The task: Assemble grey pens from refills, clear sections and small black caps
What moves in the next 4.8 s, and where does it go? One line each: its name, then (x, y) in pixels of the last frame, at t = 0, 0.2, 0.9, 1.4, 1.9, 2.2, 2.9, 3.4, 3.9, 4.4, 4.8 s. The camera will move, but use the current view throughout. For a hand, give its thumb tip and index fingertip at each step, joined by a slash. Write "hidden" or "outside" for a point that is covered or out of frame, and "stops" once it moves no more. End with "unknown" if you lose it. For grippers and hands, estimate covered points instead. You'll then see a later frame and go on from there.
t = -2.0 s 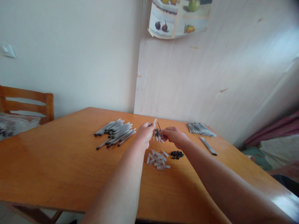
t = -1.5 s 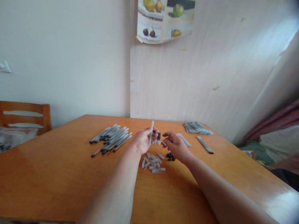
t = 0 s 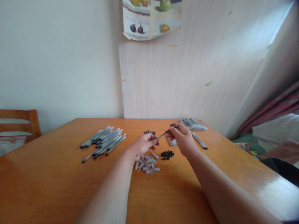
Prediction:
small black cap: hidden hidden hidden hidden (163, 146) (165, 136) stops
left hand: (159, 141)/(158, 142) (159, 141)/(158, 142) (156, 139)/(156, 140) (155, 138)/(155, 140) (154, 136)/(155, 138) (156, 138)/(156, 139) (159, 142)/(158, 143) (160, 142)/(158, 143) (161, 142)/(158, 144) (161, 143)/(159, 144) (161, 145)/(159, 145)
right hand: (170, 127)/(171, 127) (169, 127)/(168, 128) (167, 146)/(166, 147) (167, 160)/(164, 160) (165, 149)/(164, 148) (165, 137)/(164, 137) (165, 136)/(166, 135) (164, 137)/(165, 136) (165, 137)/(164, 136) (164, 137)/(164, 139) (164, 137)/(168, 145)

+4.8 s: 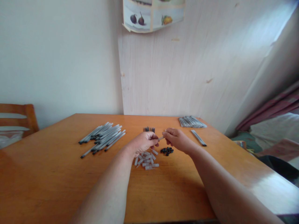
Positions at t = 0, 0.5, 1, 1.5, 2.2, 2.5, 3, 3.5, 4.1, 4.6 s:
right hand: (163, 134)/(167, 141) (165, 128)/(166, 138) (163, 131)/(167, 138) (165, 129)/(164, 133) (166, 127)/(165, 136) (164, 131)/(163, 133) (164, 129)/(165, 134) (165, 128)/(167, 133) stops

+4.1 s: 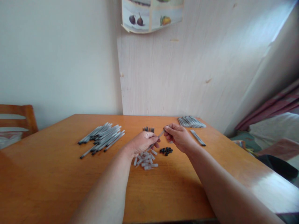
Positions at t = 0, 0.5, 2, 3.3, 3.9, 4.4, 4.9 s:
translucent grey pen barrel: (158, 137) (158, 137) (147, 128) (145, 128) stops
small black cap: (165, 130) (165, 130) (149, 116) (136, 118) stops
short clear pen section: (154, 152) (154, 152) (154, 152) (155, 138) (156, 136) stops
left hand: (160, 138)/(160, 143) (161, 139)/(159, 142) (151, 127)/(150, 129) (148, 125)/(146, 128) (149, 124)/(147, 127) stops
right hand: (165, 127)/(167, 132) (165, 126)/(167, 132) (156, 151)/(158, 151) (154, 138)/(155, 140) (155, 136)/(155, 138) stops

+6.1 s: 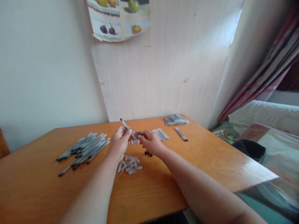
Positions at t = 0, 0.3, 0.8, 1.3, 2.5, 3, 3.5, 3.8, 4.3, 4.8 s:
translucent grey pen barrel: (129, 130) (134, 131) (141, 136) (145, 133) (185, 132) (185, 132) (184, 132) stops
small black cap: (121, 119) (136, 123) hidden hidden hidden hidden hidden hidden hidden hidden
left hand: (133, 130)/(131, 129) (137, 134)/(137, 132) (136, 138)/(138, 137) (136, 136)/(134, 128) (134, 136)/(132, 131) stops
right hand: (139, 137)/(139, 139) (146, 128)/(144, 131) (147, 134)/(147, 137) (150, 135)/(151, 137) (190, 136)/(191, 137) (191, 136)/(190, 138) (189, 137)/(188, 139) (182, 134)/(185, 136) stops

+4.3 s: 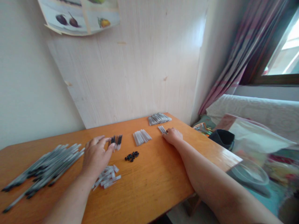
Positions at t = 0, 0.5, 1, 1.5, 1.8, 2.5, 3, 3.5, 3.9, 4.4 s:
translucent grey pen barrel: hidden hidden hidden hidden hidden (146, 136) (147, 136) (128, 144) (114, 141) (91, 137)
left hand: (113, 144)/(110, 139) (113, 144)/(110, 140) (105, 143)/(105, 141) (104, 149)/(105, 149) (106, 148)/(107, 149) (108, 147)/(108, 147) (108, 147)/(109, 146) (123, 151)/(124, 140) (112, 144)/(114, 143) (91, 138)/(93, 138)
right hand: (163, 134)/(167, 134) (163, 134)/(167, 133) (164, 130)/(166, 130) (161, 131)/(161, 132) (156, 136)/(156, 137) (148, 139)/(153, 139) (150, 137)/(153, 139) (135, 145)/(139, 147) (127, 138)/(129, 142) (122, 146)/(121, 148)

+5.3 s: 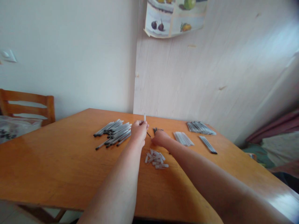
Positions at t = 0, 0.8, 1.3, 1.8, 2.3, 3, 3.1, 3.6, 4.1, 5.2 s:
translucent grey pen barrel: (144, 121) (152, 129) (161, 130) (164, 133) (162, 133) (164, 138) (165, 139) (169, 139) stops
thin black ink refill: (149, 136) (155, 131) (178, 120) (187, 126) (186, 130) (182, 132) (180, 134) (174, 135) hidden hidden
left hand: (147, 122)/(147, 123) (153, 127)/(154, 127) (163, 130)/(163, 130) (165, 135)/(166, 134) (166, 136)/(166, 136) (169, 140)/(169, 140) (170, 141)/(171, 141) (175, 140)/(173, 141) (173, 140)/(172, 140) (171, 139)/(170, 138)
right hand: (154, 141)/(155, 139) (158, 139)/(158, 143) (187, 128)/(184, 132) (199, 127)/(202, 134) (198, 130)/(204, 135) (194, 128)/(193, 131) (191, 128)/(189, 131) (179, 135)/(174, 133) (180, 136)/(174, 132) (185, 153)/(181, 153)

